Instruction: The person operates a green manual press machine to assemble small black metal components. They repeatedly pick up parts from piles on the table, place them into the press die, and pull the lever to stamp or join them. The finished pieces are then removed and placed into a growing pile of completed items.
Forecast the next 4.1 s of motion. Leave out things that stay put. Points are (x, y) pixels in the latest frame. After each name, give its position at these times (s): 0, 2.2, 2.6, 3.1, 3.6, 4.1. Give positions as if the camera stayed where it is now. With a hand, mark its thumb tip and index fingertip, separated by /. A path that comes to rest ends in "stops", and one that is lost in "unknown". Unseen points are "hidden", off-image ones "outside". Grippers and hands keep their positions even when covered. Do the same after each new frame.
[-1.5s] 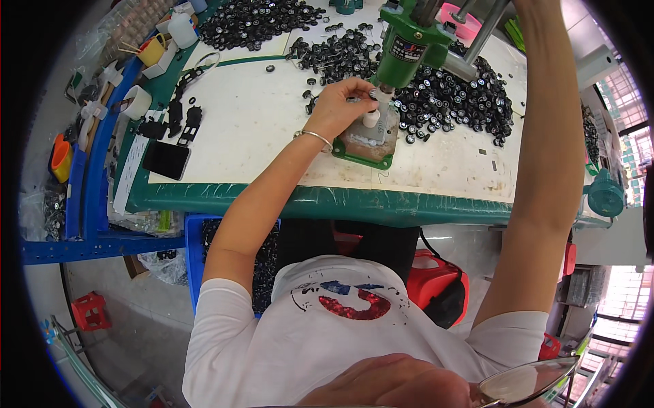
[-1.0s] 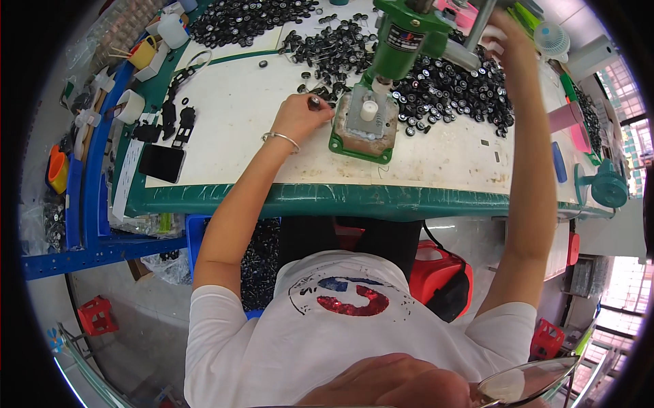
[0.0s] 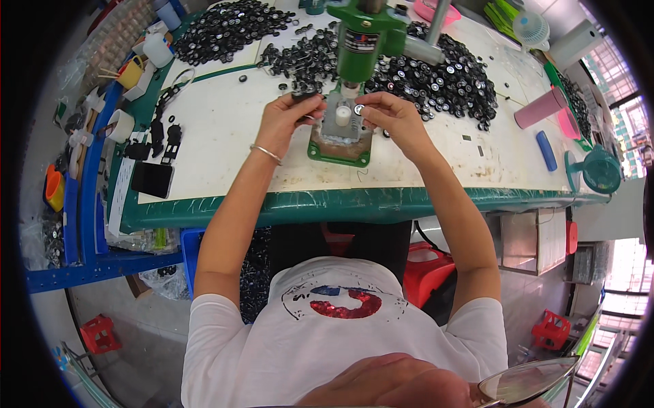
metal press lever: (438, 20) hidden (450, 3) (433, 18) stops
bunch of black wheeled axles: (305, 99) (332, 106) (331, 92) (270, 113) (282, 99) (296, 105)
small black wheel: (359, 109) (346, 114) (346, 108) hidden hidden hidden
small black wheel: hidden hidden hidden hidden (387, 125) (365, 110)
left hand: (315, 100)/(318, 97) (349, 109)/(349, 100) (345, 99)/(345, 85) (286, 118)/(283, 112) (288, 92)/(289, 94) (311, 104)/(313, 101)

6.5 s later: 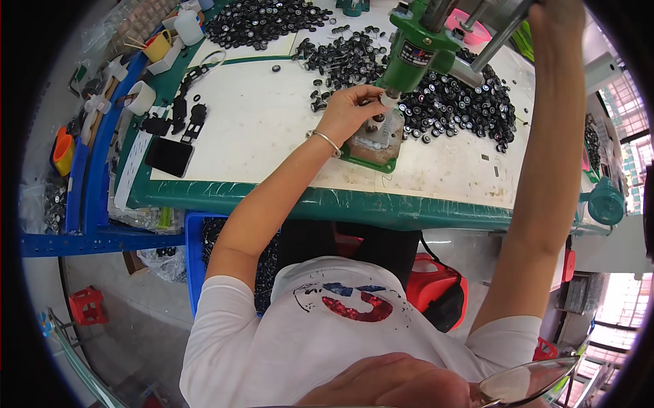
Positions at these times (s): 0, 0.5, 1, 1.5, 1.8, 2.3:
metal press lever: (505, 34) (486, 39) stops
bunch of black wheeled axles: (372, 110) (294, 113) hidden hidden hidden hidden
small black wheel: hidden hidden hidden hidden (421, 138) (377, 116)
left hand: (386, 109)/(384, 97) (298, 92)/(301, 92) (204, 236)/(203, 225) (311, 125)/(312, 115) (332, 108)/(333, 101) (330, 120)/(334, 108)

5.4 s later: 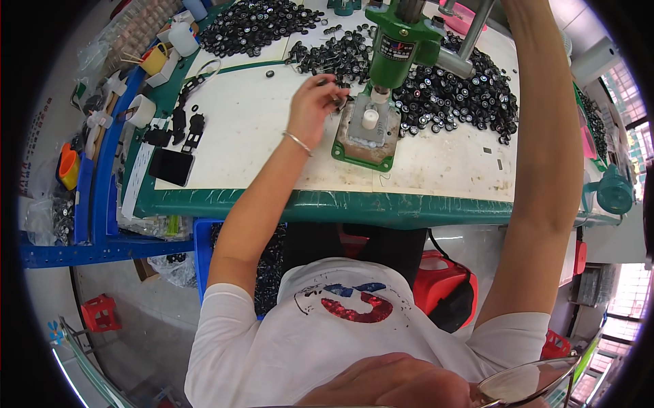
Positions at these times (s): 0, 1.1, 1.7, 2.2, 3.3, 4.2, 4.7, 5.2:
metal press lever: (476, 28) (475, 39) (475, 39) (475, 39) (475, 39) (475, 39) (488, 43) (513, 52)
bunch of black wheeled axles: (333, 96) (326, 91) (351, 105) (333, 119) (329, 113) (363, 100) (360, 103) (361, 108)
small black wheel: hidden (422, 128) (370, 135) (364, 159) (376, 111) (377, 117) stops
left hand: (338, 87)/(339, 78) (338, 94)/(336, 91) (371, 110)/(366, 109) (350, 120)/(347, 118) (348, 117)/(345, 111) (383, 106)/(381, 99) stops

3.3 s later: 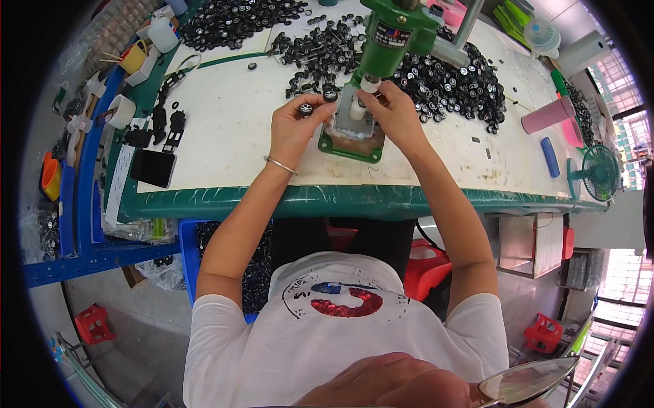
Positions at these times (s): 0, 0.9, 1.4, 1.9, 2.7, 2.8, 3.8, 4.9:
metal press lever: (468, 22) (468, 22) (486, 29) (517, 44) (471, 8) stops
bunch of black wheeled axles: (312, 106) (347, 91) (344, 94) (344, 100) (299, 95) (298, 98) (326, 96) (341, 94)
small black wheel: hidden hidden hidden hidden hidden hidden (386, 102) (360, 108)
left hand: (332, 109)/(328, 104) (367, 97)/(365, 90) (367, 99)/(365, 92) (368, 101)/(365, 89) (316, 100)/(312, 98) (316, 100)/(312, 97) (351, 98)/(346, 93) (366, 98)/(362, 92)
right hand: (363, 97)/(364, 94) outside unknown

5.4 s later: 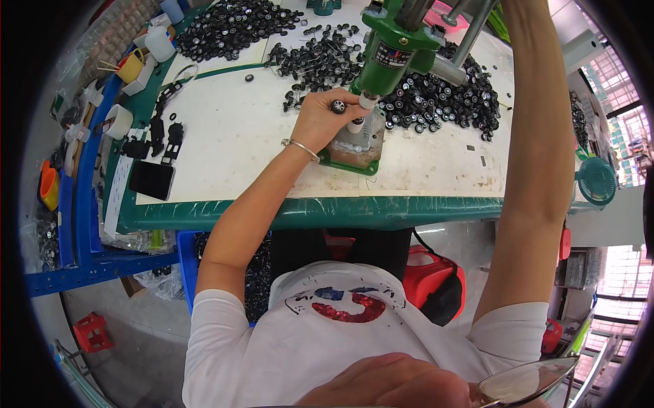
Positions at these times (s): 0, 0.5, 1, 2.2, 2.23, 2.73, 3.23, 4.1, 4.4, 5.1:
metal press lever: (474, 31) (474, 24) (474, 16) (470, 43) (470, 43) (470, 43) (470, 43) (470, 25) (471, 31) (472, 31)
bunch of black wheeled axles: (338, 106) (337, 111) (335, 99) (279, 102) (279, 104) (290, 111) (315, 107) (340, 99) (341, 102) (341, 105)
small black wheel: hidden hidden hidden (407, 122) (408, 124) (374, 106) (351, 117) (358, 119) stops
left hand: (365, 113)/(364, 106) (362, 115)/(360, 108) (355, 104)/(350, 93) (305, 103)/(302, 100) (304, 106)/(302, 103) (314, 103)/(316, 101) (340, 117)/(341, 101) (368, 109)/(360, 76) (364, 110)/(359, 80) (366, 113)/(360, 86)

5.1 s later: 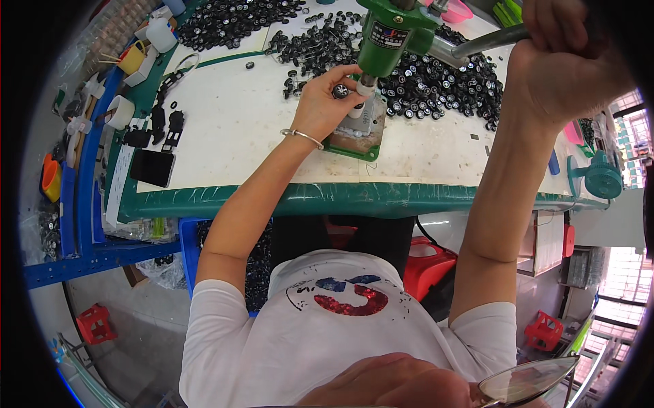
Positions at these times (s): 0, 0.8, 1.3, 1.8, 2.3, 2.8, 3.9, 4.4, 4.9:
metal press lever: (471, 15) (470, 11) (470, 11) (470, 11) (470, 11) (470, 11) hidden hidden (512, 10)
bunch of black wheeled axles: (340, 92) (214, 217) hidden hidden hidden hidden hidden hidden hidden
axle with black wheel: hidden hidden hidden (309, 98) (313, 96) (357, 95) stops
small black wheel: hidden hidden hidden (417, 111) (358, 101) hidden (358, 106) (358, 106) hidden
left hand: (366, 99)/(360, 73) (221, 232)/(224, 209) (275, 118)/(276, 111) (305, 100)/(306, 96) (316, 98)/(318, 92) (351, 104)/(350, 98) (363, 98)/(363, 92) (361, 100)/(362, 94) (367, 101)/(363, 82)

